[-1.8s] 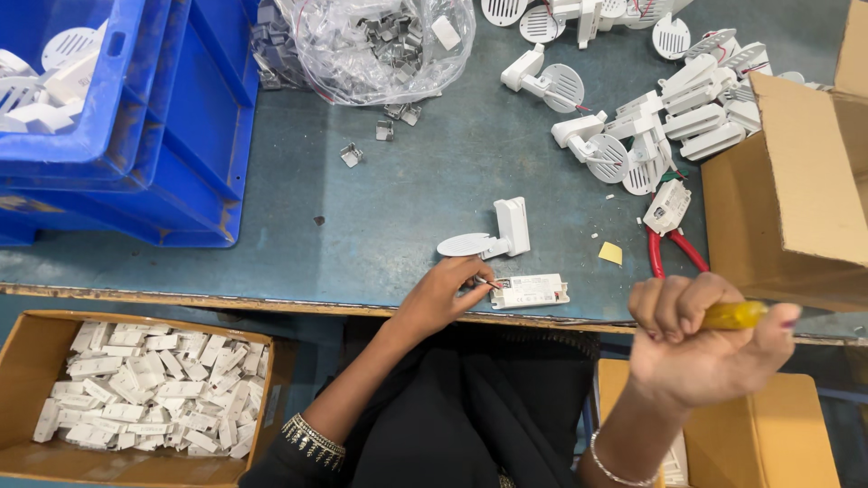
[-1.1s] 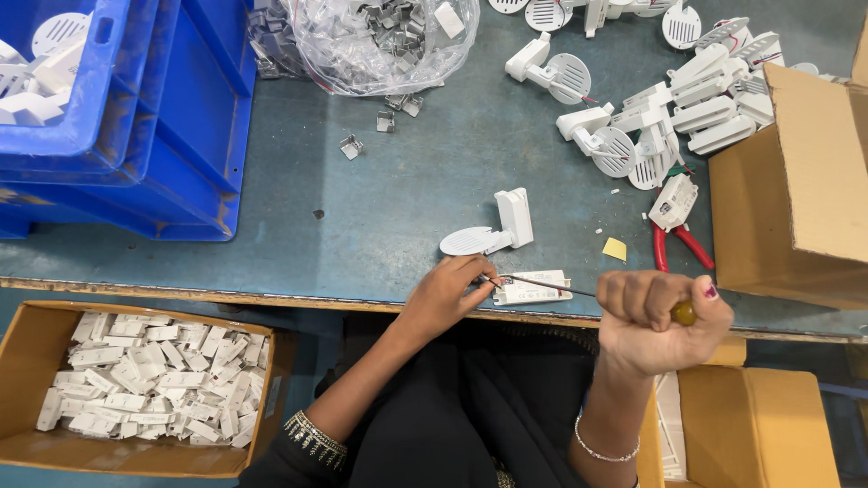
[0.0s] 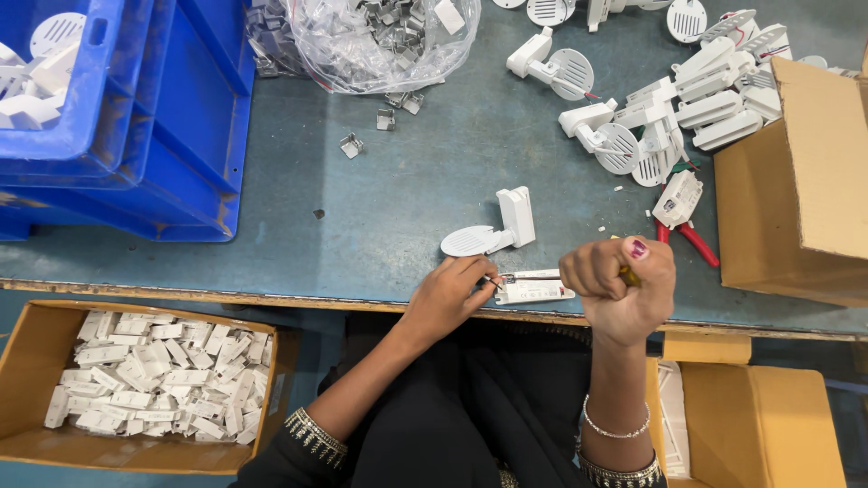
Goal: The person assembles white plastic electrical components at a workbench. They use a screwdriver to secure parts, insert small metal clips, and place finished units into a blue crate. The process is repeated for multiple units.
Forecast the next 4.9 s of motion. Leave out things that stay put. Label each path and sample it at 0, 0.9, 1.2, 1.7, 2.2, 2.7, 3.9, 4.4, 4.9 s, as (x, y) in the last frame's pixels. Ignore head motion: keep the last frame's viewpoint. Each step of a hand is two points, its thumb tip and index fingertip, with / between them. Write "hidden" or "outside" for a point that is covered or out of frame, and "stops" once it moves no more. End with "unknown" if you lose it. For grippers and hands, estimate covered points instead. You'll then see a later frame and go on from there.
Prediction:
left hand: (495, 285)/(492, 275) (498, 291)/(496, 282) (497, 286)/(495, 278) (496, 292)/(495, 283) (497, 292)/(495, 283) (497, 289)/(497, 282) (498, 299)/(500, 287) stops

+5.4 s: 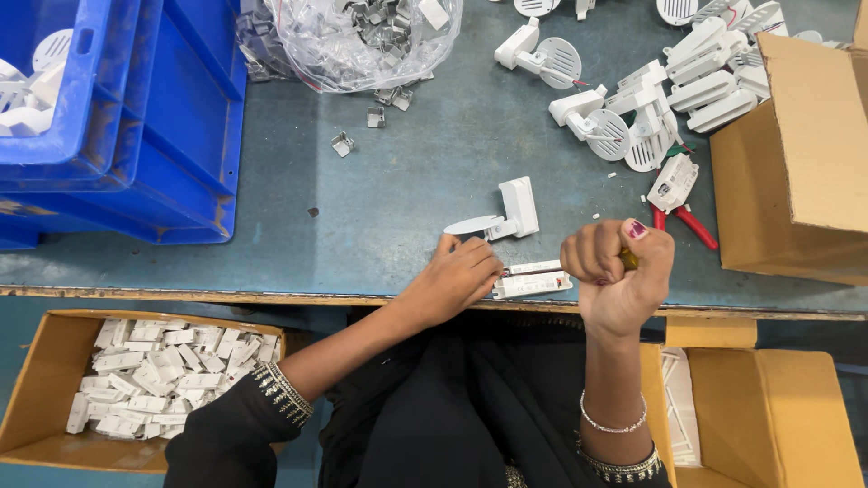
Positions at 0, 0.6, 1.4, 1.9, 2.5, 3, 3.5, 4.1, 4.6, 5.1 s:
yellow-handled screwdriver: (597, 263) (599, 262) (601, 269) (617, 233) (589, 223) stops
white lamp mount with slotted disc: (502, 220) (505, 218) (499, 217) (491, 214) (490, 210) (475, 208) stops
small grey clip: (343, 145) (343, 145) (343, 145) (343, 145) (343, 145) (343, 145) (396, 230) (466, 342) hidden hidden
left hand: (493, 283)/(498, 271) (494, 281)/(503, 270) (495, 281)/(504, 273) (491, 278)/(503, 268) (503, 274)/(502, 264) (496, 272)/(496, 260) (349, 151)/(360, 146) (475, 307)/(475, 300) (459, 292)/(469, 293) (456, 291)/(465, 295)
right hand: (639, 227)/(622, 275) (641, 227)/(622, 275) (650, 237)/(626, 281) (598, 257)/(618, 272) (528, 293)/(534, 257) (515, 286)/(536, 258) (568, 284)/(581, 268) (488, 330)/(486, 306) (501, 350)/(499, 349) (483, 318)/(480, 313)

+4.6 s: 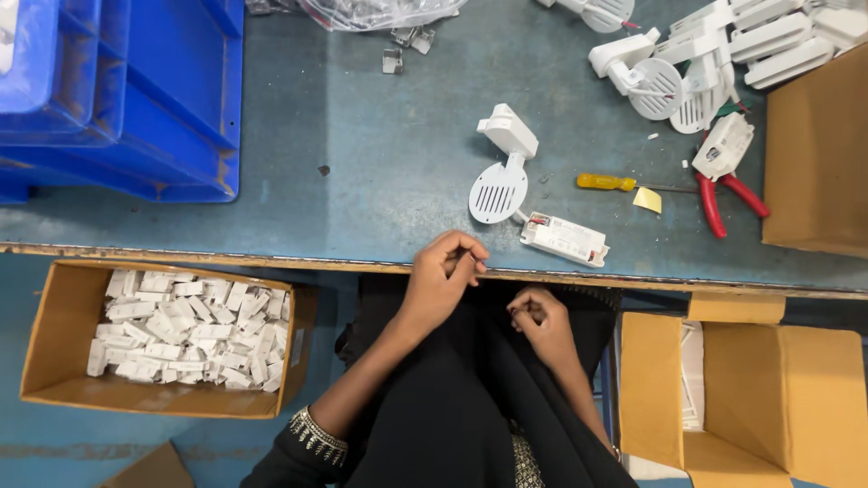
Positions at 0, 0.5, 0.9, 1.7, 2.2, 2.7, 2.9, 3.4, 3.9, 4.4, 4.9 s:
left hand: (473, 255)/(483, 257) (471, 255)/(480, 259) (480, 297)/(490, 302) (507, 231)/(501, 205) (503, 229)/(503, 206) (496, 264)/(499, 247) (490, 289)/(493, 276) (517, 245)/(510, 223) (508, 286)/(507, 273) (421, 111)/(401, 59) (378, 67)/(382, 60)
right hand: (513, 314)/(511, 312) (493, 278)/(489, 273) (494, 271)/(497, 262) (502, 270)/(502, 264) (506, 260)/(502, 264) (501, 270)/(500, 275) (496, 274)/(505, 266) (486, 277)/(490, 259) (476, 301)/(478, 285) (481, 303)/(479, 295) (514, 338)/(512, 321)

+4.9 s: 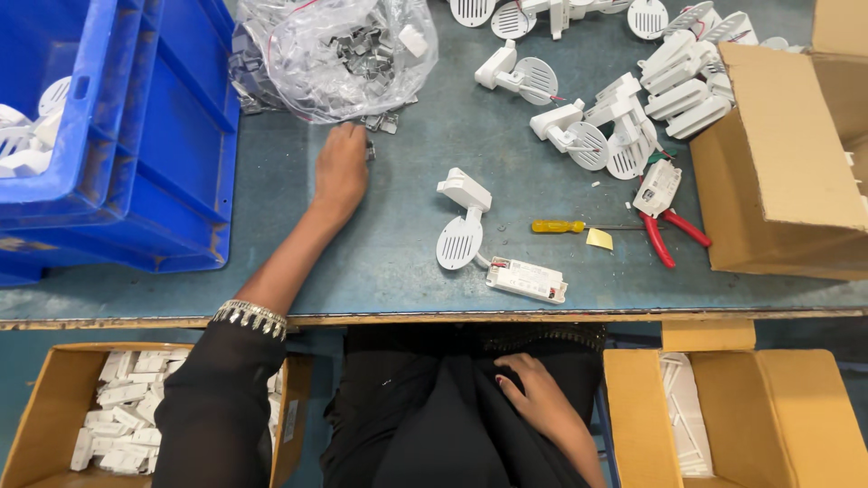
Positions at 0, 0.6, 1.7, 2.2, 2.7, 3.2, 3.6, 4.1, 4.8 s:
white lamp mount with slotted disc: (464, 218) (464, 218) (464, 218) (464, 218) (464, 218) (487, 226) (493, 229) stops
white rectangular LED driver: (526, 281) (526, 281) (514, 282) (510, 287) (509, 281) (515, 279) (519, 285) (518, 285) (524, 283)
small grey clip: (369, 149) (495, 319) (500, 271) (495, 275) (496, 273) (487, 277) (489, 281) (492, 282) (497, 281)
left hand: (361, 145)/(364, 140) (490, 321)/(496, 317) (471, 293)/(483, 258) (472, 294)/(484, 256) (478, 284)/(484, 252) (503, 289)/(501, 266) (498, 292)/(500, 272) (492, 290)/(499, 273) (500, 287)/(501, 274)
right hand: (500, 380)/(498, 363) (501, 336)/(499, 306) (494, 283)/(492, 255) (494, 280)/(496, 263) (498, 279)/(495, 259) (506, 298)/(509, 268) (507, 298)/(513, 277) stops

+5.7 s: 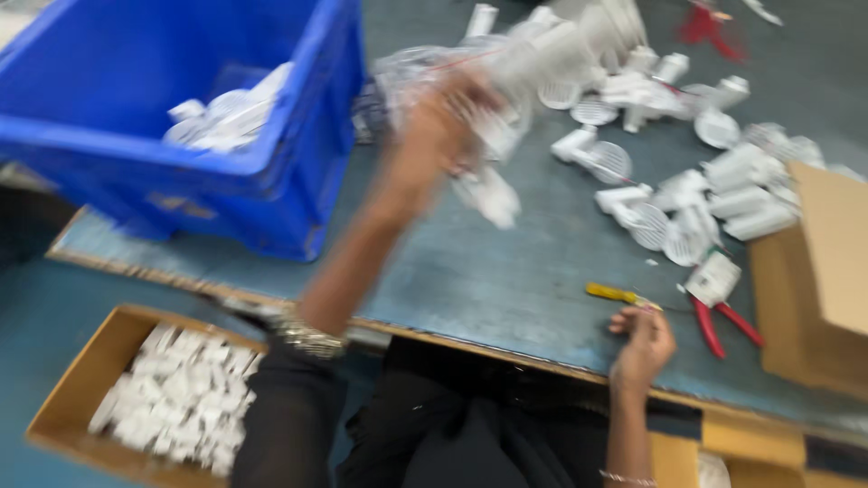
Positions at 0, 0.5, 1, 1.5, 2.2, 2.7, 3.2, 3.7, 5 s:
white lamp mount with slotted disc: (477, 169) hidden hidden hidden hidden hidden (201, 103) (201, 103) hidden
white lamp mount with slotted disc: (633, 214) (633, 214) (633, 214) (633, 214) (633, 214) (584, 198) (479, 246) (495, 269) (516, 267)
white rectangular LED driver: (712, 279) (712, 279) (712, 279) (712, 279) (718, 272) (745, 280) (598, 317) (590, 328) (590, 328)
left hand: (461, 104)/(476, 102) (328, 44)/(320, 41) (418, 135)/(426, 108) (561, 316)/(568, 316) (630, 249)/(638, 229) (614, 223)/(612, 219) (515, 280)/(514, 271) (528, 313)/(530, 304) (545, 314)/(548, 306)
right hand: (647, 308)/(629, 309) (662, 319)/(651, 318) outside (867, 334)/(867, 324) (722, 313)/(712, 265) (726, 308)/(749, 276) (576, 333)/(562, 311) (541, 322)/(539, 309) (622, 307)/(623, 283)

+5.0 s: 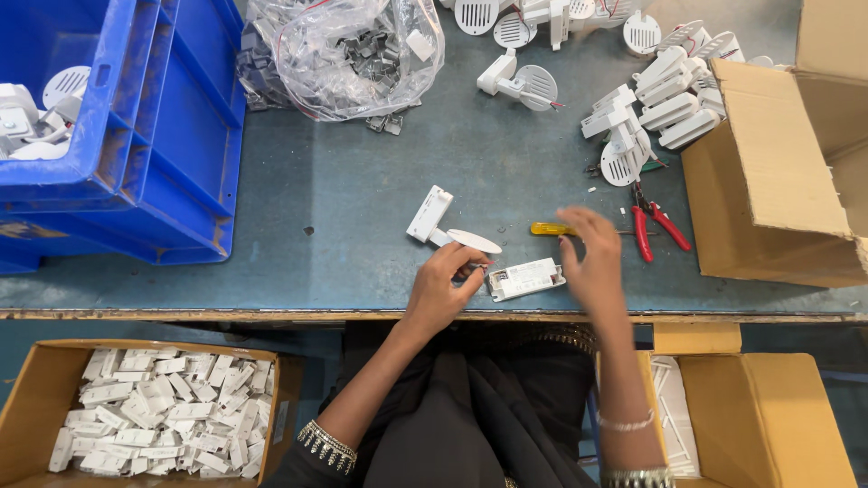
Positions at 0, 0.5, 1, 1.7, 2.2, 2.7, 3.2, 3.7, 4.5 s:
yellow-handled screwdriver: (564, 229) (673, 204) (619, 284) (611, 284) (610, 283) (607, 277) (615, 280) (613, 280) (606, 283)
left hand: (482, 270)/(484, 261) (483, 278)/(485, 270) (486, 286)/(486, 277) stops
right hand: (558, 245)/(555, 221) (641, 211)/(662, 196) (673, 261)/(639, 300) (658, 265)/(637, 298) (654, 263)/(635, 294) (649, 254)/(631, 286) (655, 258)/(638, 290) (648, 277)/(649, 297) (636, 280)/(646, 291)

